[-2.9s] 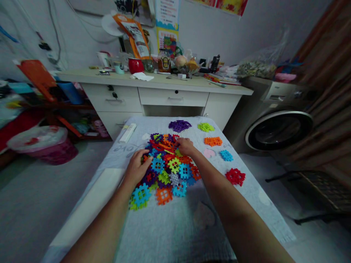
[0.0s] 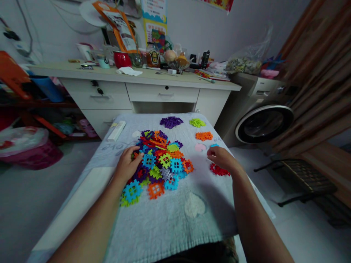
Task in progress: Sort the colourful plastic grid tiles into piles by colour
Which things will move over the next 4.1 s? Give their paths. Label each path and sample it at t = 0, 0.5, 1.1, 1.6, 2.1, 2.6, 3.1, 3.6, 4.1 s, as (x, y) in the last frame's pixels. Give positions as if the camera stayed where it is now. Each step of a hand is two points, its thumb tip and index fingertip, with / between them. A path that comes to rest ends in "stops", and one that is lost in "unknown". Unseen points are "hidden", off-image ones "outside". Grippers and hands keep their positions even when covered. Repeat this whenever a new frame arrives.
orange grid tile: (188, 166) (188, 165) (187, 163) (191, 139) (201, 135) stops
right hand: (209, 158)/(208, 159) (193, 164)/(186, 161) (188, 161)/(189, 159) (193, 137)/(197, 136) (203, 135)/(207, 134) (197, 139)/(195, 136) (184, 150)/(177, 140) (183, 151)/(178, 142) (186, 140)/(185, 141)

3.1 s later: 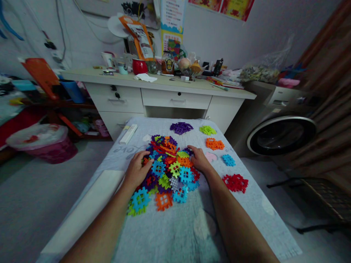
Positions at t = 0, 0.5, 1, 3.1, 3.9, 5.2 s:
purple grid tile: (188, 151) (192, 153) (193, 149) hidden (180, 129) hidden
small blue tile: hidden hidden (186, 148) (186, 148) (186, 147) (194, 149)
right hand: (194, 159)/(187, 147) (192, 159)/(188, 150) (196, 148)/(195, 149) unknown

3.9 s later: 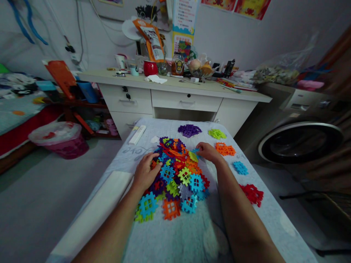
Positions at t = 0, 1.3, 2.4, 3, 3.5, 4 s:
small blue tile: (195, 151) (204, 155) (228, 168) stops
solid lime green tile: (192, 156) (192, 156) (192, 156) (192, 156) (196, 161) (202, 159)
right hand: (199, 153)/(196, 150) (204, 159)/(203, 150) (230, 172)/(224, 162) (224, 172)/(215, 159) (201, 166)/(195, 161) (205, 163)/(203, 154)

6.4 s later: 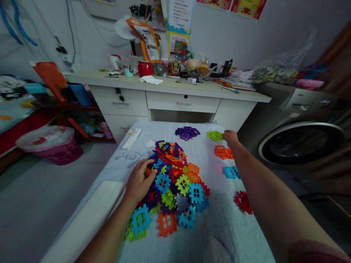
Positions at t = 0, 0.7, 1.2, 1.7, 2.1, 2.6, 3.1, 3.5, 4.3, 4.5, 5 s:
orange grid tile: (192, 169) (192, 169) (191, 170) (196, 170) (222, 149) (228, 149) (233, 149) (231, 154) (231, 154) (231, 154) hidden
orange grid tile: (195, 178) (195, 178) (195, 178) (195, 178) (195, 178) (195, 178) (195, 178) (195, 178) (197, 176) (199, 176) (214, 153)

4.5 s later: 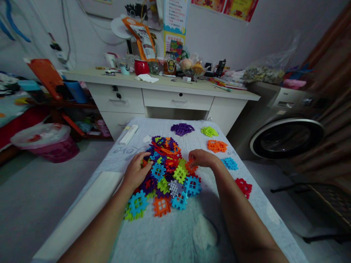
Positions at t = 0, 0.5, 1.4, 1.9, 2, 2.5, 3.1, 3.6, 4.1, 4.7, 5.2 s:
orange grid tile: (191, 166) (205, 145) (221, 143) (219, 144) stops
lime green grid tile: (180, 174) (180, 174) (180, 174) (180, 174) (180, 174) (181, 174) (184, 162) (206, 130) (207, 130) (209, 130) (210, 132)
right hand: (192, 167)/(190, 162) (211, 144)/(206, 143) (225, 147)/(223, 141) (222, 147)/(220, 144) (219, 146)/(217, 141) (183, 173)/(182, 165) (188, 159)/(189, 157) (206, 131)/(209, 129) unknown

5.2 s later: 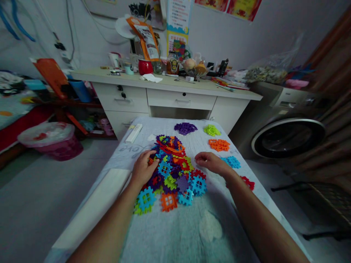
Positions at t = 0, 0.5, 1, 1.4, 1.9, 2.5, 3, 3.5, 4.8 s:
red grid tile: (199, 175) (197, 173) (226, 167) (240, 187) (240, 190) stops
blue grid tile: (199, 185) (199, 185) (199, 185) (199, 185) (199, 185) (198, 185) (223, 163) (223, 162) (226, 163)
right hand: (197, 163)/(196, 161) (199, 172)/(199, 170) (225, 162)/(224, 161) (236, 180)/(234, 181) (212, 185)/(208, 175) (198, 194)/(192, 177) (222, 169)/(218, 157) (225, 166)/(220, 156) (202, 193)/(196, 178)

